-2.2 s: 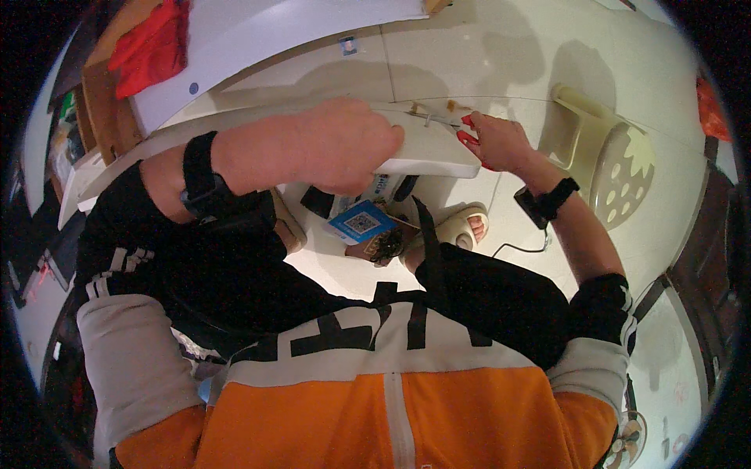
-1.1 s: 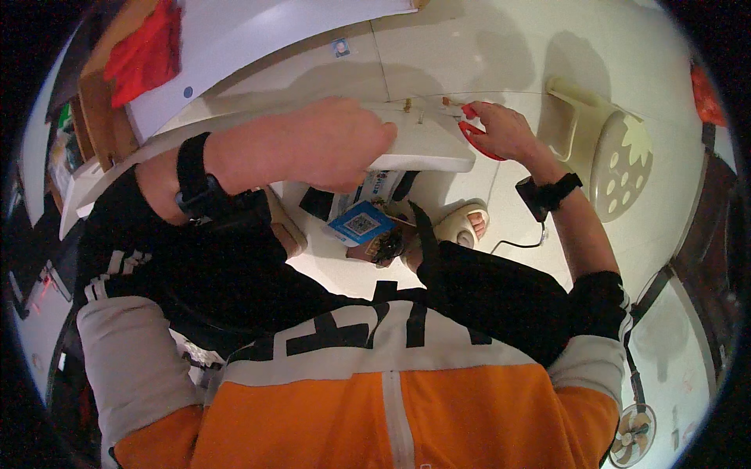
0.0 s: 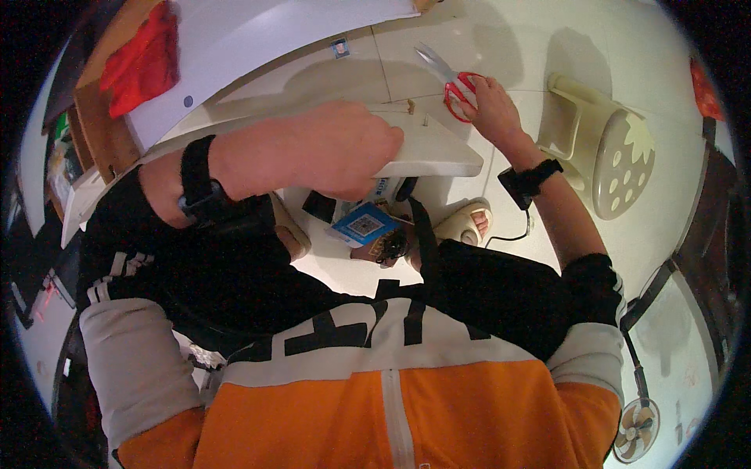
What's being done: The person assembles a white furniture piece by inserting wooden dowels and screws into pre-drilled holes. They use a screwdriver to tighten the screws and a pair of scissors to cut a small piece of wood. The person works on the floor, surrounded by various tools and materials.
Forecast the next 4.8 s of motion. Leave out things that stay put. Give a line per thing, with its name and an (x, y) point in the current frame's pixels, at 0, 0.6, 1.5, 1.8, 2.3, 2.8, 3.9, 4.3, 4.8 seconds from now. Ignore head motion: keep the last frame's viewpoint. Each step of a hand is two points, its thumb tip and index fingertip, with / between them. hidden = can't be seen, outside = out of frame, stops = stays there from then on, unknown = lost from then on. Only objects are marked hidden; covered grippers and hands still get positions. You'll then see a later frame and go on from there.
right hand: (455, 95)/(466, 79) (408, 95)/(415, 105) (419, 101)/(417, 102) (417, 101)/(416, 94) (413, 98)/(419, 100) (418, 95)/(418, 93) (419, 100)/(410, 102) (417, 96)/(409, 101) (407, 98)/(414, 109)

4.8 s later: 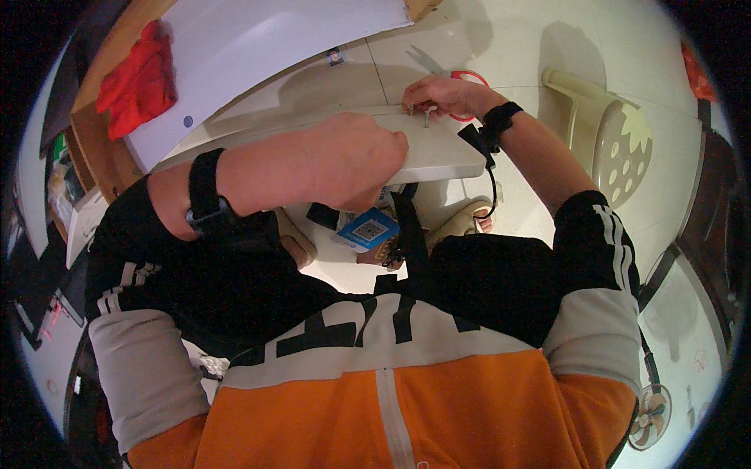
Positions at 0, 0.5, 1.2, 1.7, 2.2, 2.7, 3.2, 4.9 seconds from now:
red-handled scissors: (448, 75) (448, 75) (448, 75) (448, 75) (448, 83) (452, 80) (470, 95) (457, 120)
white drawer front panel: (287, 138) (287, 143) (285, 142) (287, 140) (304, 164) (315, 168) (325, 169) (325, 166)
left hand: (363, 178)/(373, 155) (357, 188)/(373, 160) (355, 186)/(372, 158) (359, 187)/(374, 159) (369, 135)/(365, 115) (396, 118)/(394, 115) (393, 116)/(382, 116) (381, 106)/(374, 106)
right hand: (403, 101)/(411, 112) (424, 115)/(407, 111) (411, 111)/(408, 111) (404, 119)/(411, 120) (464, 95)/(477, 82) (463, 104)/(477, 85) (511, 114)/(491, 84) (476, 138)/(481, 122)

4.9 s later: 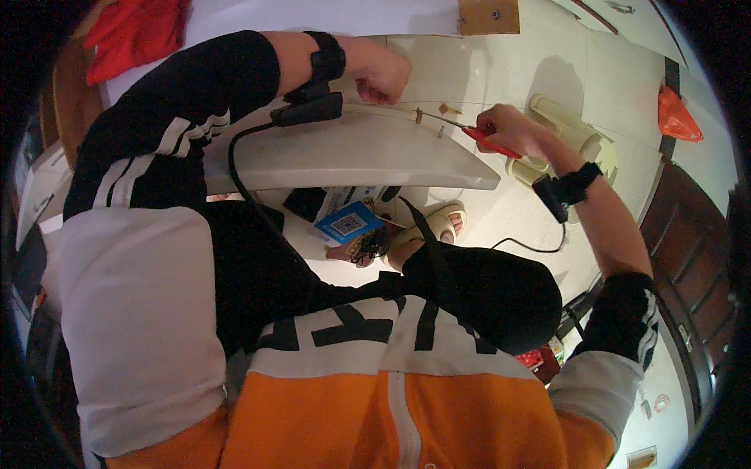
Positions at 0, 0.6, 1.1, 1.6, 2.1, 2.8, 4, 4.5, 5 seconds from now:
red-handled scissors: (466, 129) (457, 142) (443, 129) (442, 126) (461, 140) (462, 126) (439, 131) (435, 119) (437, 115)
right hand: (476, 148)/(480, 134) (458, 157)/(447, 151) (453, 163)/(440, 158) (447, 162)/(437, 164) (464, 160)/(465, 141) (468, 136)/(468, 119) (437, 156)/(433, 152) (438, 160)/(433, 156) (441, 152)/(437, 155)

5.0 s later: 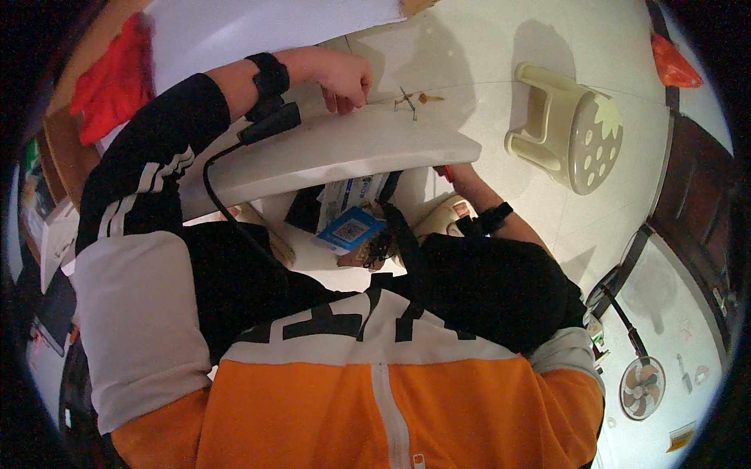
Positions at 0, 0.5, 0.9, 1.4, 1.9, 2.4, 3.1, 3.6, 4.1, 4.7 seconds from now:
red-handled scissors: (412, 107) (461, 101) (483, 99) (473, 106) stops
white drawer front panel: (307, 152) (308, 153) (307, 153) (301, 152) (278, 149) (289, 120) (284, 113) (284, 103) (287, 125) (266, 114)
small wooden dowel piece: (397, 103) (429, 75) (446, 73) (456, 69) (456, 69) hidden hidden hidden hidden hidden
left hand: (361, 103)/(352, 103) (365, 106)/(359, 106) (372, 106)/(371, 105) (375, 94)/(376, 87) outside outside outside outside outside outside
right hand: (431, 143)/(429, 148) (456, 117)/(467, 101) (467, 112)/(488, 98) (466, 142)/(467, 107) (449, 150)/(436, 118) (486, 107)/(472, 73) (500, 77)/(479, 39) (495, 70)/(479, 33) (470, 113)/(459, 82) (438, 148)/(448, 141)

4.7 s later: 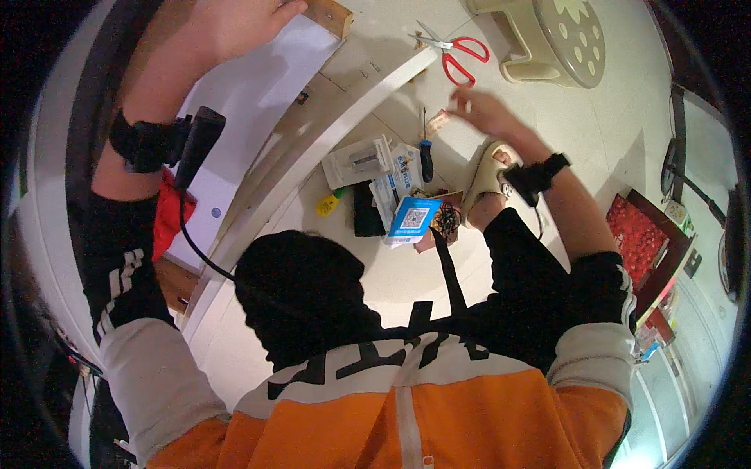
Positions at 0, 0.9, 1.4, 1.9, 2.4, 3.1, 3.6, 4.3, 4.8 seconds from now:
blue and black screwdriver: (426, 152) (532, 102) (246, 68) (287, 69) (287, 63) (279, 71) (278, 67) (284, 72) (293, 58)
left hand: (299, 1)/outside (305, 14)/(317, 10) (246, 72)/(260, 85) (289, 83)/(291, 91) (298, 80)/(288, 70) (287, 62)/(290, 79) (277, 52)/(296, 74) (291, 54)/(313, 80) (305, 63)/(282, 73)
right hand: (446, 114)/(453, 102) (528, 109)/(517, 104) outside (371, 10)/(374, 4) (361, 7)/(374, 1) outside/(374, 4) outside/(375, 1) stops

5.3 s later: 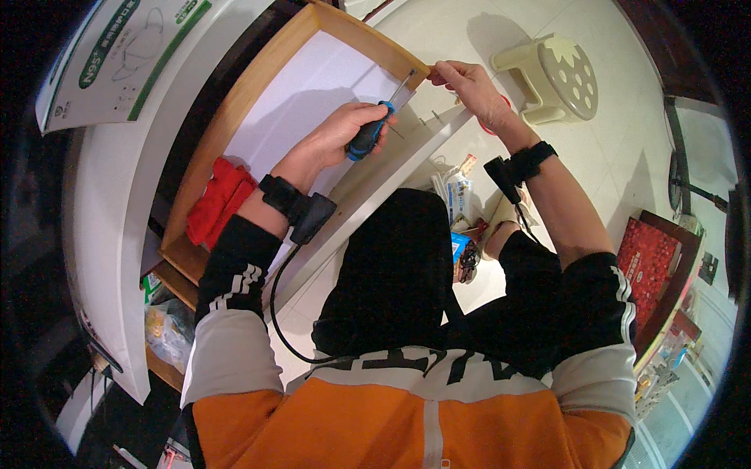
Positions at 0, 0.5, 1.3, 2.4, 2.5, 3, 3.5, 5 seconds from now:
blue and black screwdriver: (379, 116) (379, 102) (377, 113) (378, 108) (376, 109) (375, 113) (379, 101) (378, 95)
left hand: (387, 104)/(395, 122) (380, 112)/(363, 111) (378, 97)/(395, 117) (384, 110)/(376, 112) (385, 114)/(374, 113) (379, 100)/(383, 117) (384, 111)/(369, 101) (390, 106)/(376, 112)
right hand: (438, 63)/(428, 73) (436, 66)/(430, 73) (438, 68)/(431, 76) (437, 74)/(429, 69) (436, 74)/(428, 69) (437, 76)/(429, 70) (442, 76)/(434, 68) (446, 76)/(437, 68)

